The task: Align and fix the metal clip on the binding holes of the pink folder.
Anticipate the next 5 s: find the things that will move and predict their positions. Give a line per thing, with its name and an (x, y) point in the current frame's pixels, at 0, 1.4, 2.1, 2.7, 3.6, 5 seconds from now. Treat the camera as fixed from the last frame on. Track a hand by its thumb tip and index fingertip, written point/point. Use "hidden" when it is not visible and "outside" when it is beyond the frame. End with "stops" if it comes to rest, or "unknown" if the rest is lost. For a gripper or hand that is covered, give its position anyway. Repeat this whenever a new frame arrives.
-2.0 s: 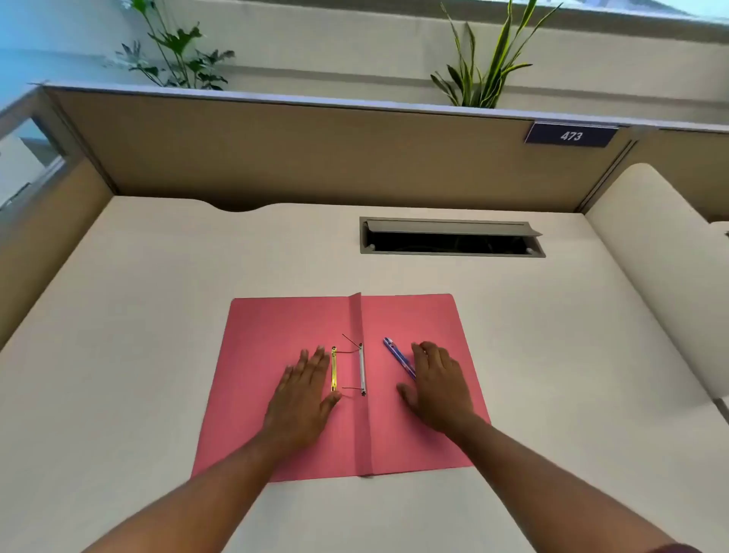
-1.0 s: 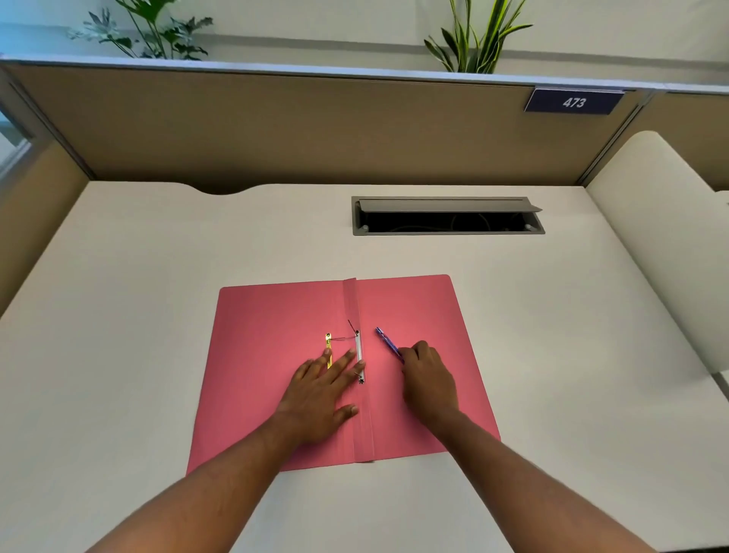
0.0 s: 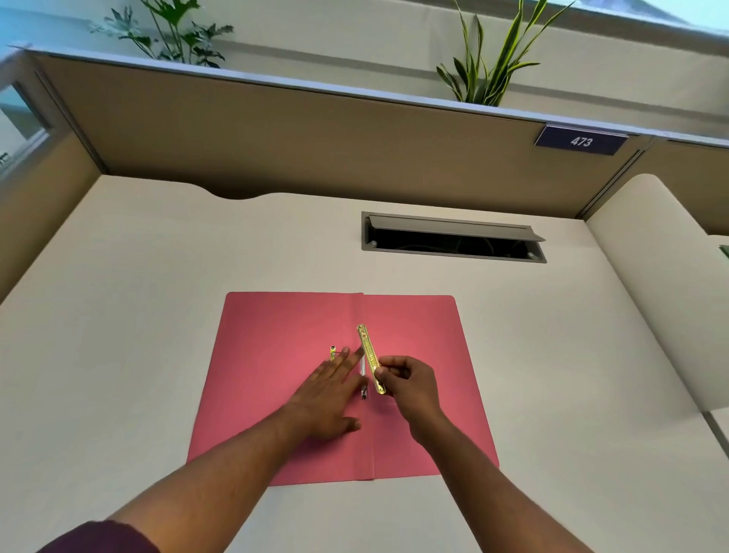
left hand: (361, 421)/(368, 371) (360, 424)/(368, 363) (362, 425)/(370, 358) (362, 424)/(375, 354) (363, 389)/(366, 360) (363, 348)/(368, 342)

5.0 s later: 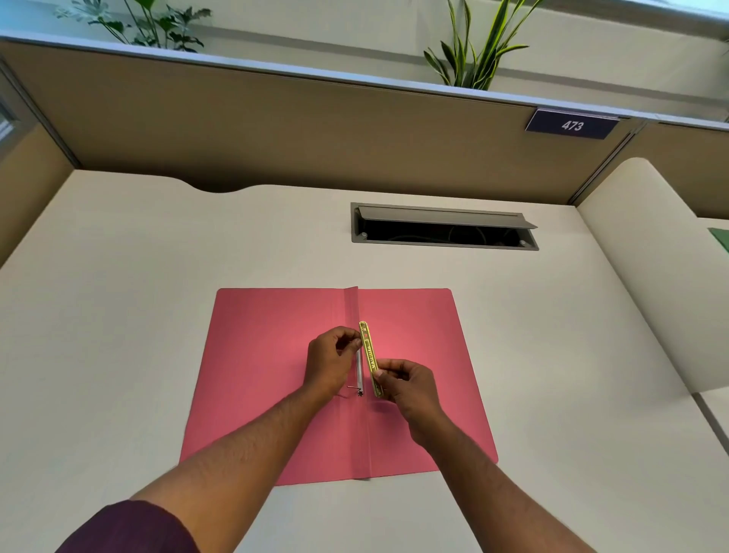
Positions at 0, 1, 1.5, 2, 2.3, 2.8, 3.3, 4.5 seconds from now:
gold metal clip bar: (371, 358) (369, 364) (365, 364) (366, 364) (364, 364) (364, 362) (361, 374) (362, 376)
left hand: (356, 343)/(361, 336) (344, 361)/(350, 343) (358, 391)/(367, 383) (359, 393)/(366, 391) (359, 392)/(365, 389) (363, 389)/(371, 388) (344, 378)/(348, 366) (355, 401)/(361, 367)
right hand: (377, 375)/(376, 366) (373, 379)/(371, 371) (371, 381)/(370, 372) (375, 382)/(372, 372) (372, 379)/(369, 371) (372, 380)/(370, 371) (367, 390)/(369, 379) (365, 395)/(365, 391)

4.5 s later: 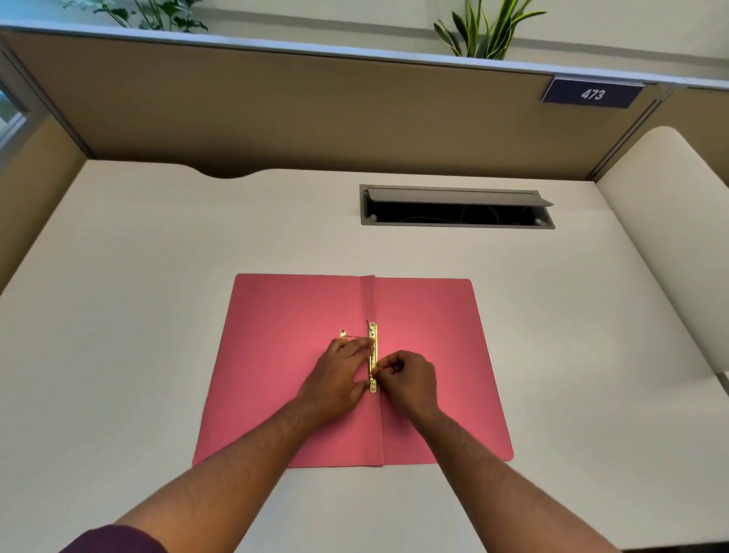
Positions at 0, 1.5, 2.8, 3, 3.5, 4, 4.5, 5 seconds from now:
right hand: (377, 375)/(377, 372) (376, 326)/(376, 323) (374, 322)/(377, 323) (366, 318)/(379, 321) (377, 346)/(385, 365) (383, 397)/(377, 392) (380, 394)/(374, 387) (388, 398)/(381, 393)

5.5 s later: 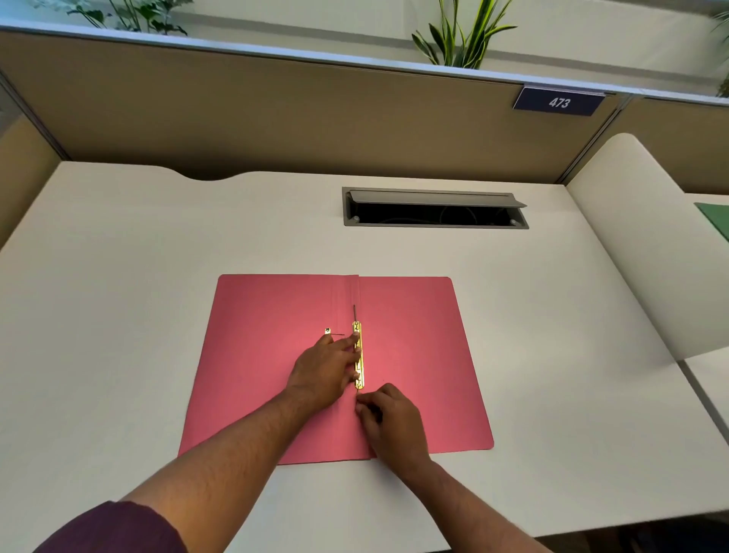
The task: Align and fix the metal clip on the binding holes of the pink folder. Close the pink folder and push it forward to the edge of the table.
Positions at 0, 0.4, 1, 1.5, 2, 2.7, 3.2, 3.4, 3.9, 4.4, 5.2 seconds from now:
pink folder: (343, 366) (343, 366) (343, 366) (343, 366) (344, 360) (353, 361) (377, 355) (393, 357) (400, 346) (402, 354) (395, 352)
left hand: (356, 367)/(363, 349) (354, 383)/(356, 337) (250, 366)/(226, 345) (234, 364)/(204, 354) (218, 358)/(192, 352) (233, 289)/(260, 306) (329, 343)/(335, 357) (337, 338)/(340, 350) (350, 350)/(351, 353) (361, 362)/(340, 354) (339, 360)/(339, 362)
right hand: (361, 405)/(357, 400) (368, 397)/(365, 377) (365, 385)/(364, 365) (363, 381)/(364, 357) (369, 376)/(362, 356) (434, 345)/(439, 341) (472, 336)/(469, 365) (473, 334)/(464, 359) (485, 325)/(463, 357) (444, 355)/(462, 366) (428, 352)/(450, 338)

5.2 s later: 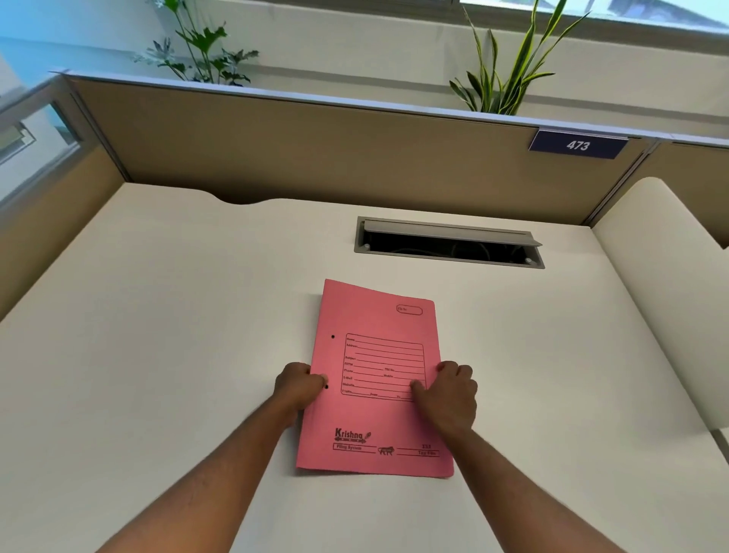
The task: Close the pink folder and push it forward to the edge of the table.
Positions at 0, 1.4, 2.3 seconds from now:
pink folder: (378, 379) (298, 267) (301, 251)
left hand: (323, 380)/(324, 382) (248, 260)/(246, 268) (257, 243)/(248, 247)
right hand: (414, 383)/(440, 372) (342, 275)/(343, 272) (339, 253)/(351, 259)

